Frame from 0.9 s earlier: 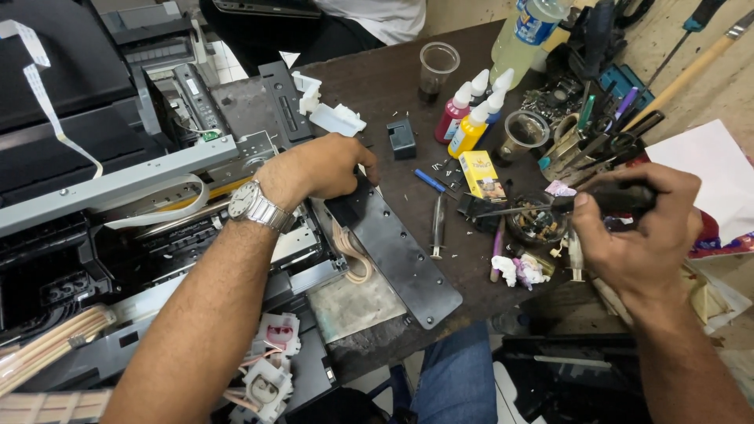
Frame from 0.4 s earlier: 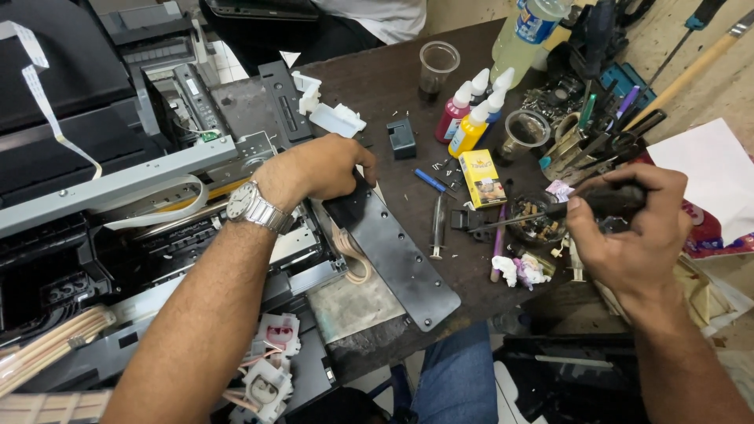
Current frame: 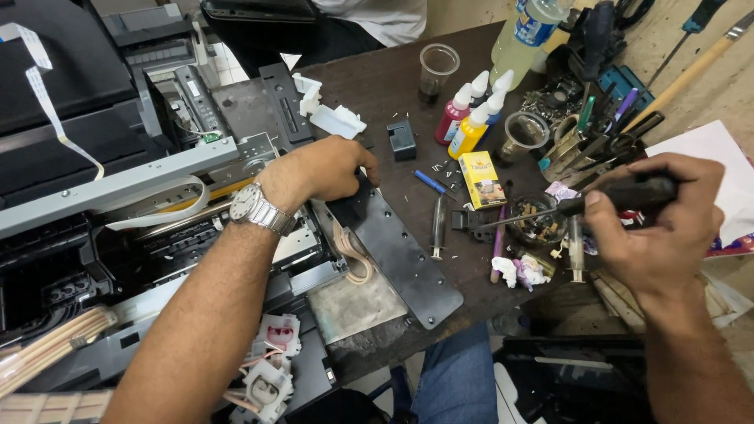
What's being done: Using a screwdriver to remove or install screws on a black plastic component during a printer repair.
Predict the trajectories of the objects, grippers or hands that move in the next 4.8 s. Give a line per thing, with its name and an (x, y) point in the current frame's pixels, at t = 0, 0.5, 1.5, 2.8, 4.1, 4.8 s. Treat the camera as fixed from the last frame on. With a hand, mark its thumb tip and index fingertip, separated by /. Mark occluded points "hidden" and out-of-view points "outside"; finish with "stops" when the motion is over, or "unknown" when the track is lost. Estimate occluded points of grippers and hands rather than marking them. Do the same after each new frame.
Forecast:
black-handled screwdriver: (586, 204) (598, 174) (568, 130) (538, 129) (447, 72) (421, 57)
left hand: (335, 179)/(375, 188) (342, 171)/(383, 161) (382, 156)/(394, 147) (374, 164)/(372, 164) (349, 161)/(370, 161) (336, 160)/(343, 163)
right hand: (596, 191)/(645, 165) (652, 159)/(688, 140) (648, 117)/(647, 95) (597, 108)/(653, 59) (449, 42)/outside (428, 3)/outside

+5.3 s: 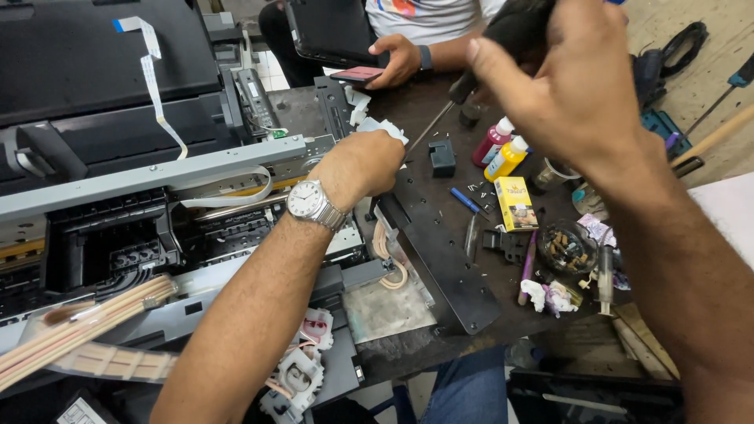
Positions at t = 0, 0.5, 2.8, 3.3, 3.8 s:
black-handled screwdriver: (468, 85) (427, 74) hidden hidden (414, 85)
left hand: (379, 166)/(383, 172) (371, 173)/(374, 175) (376, 196)/(373, 163) (378, 195)/(372, 161) (385, 200)/(371, 165)
right hand: (471, 42)/(511, 22) (422, 36)/(442, 26) unknown

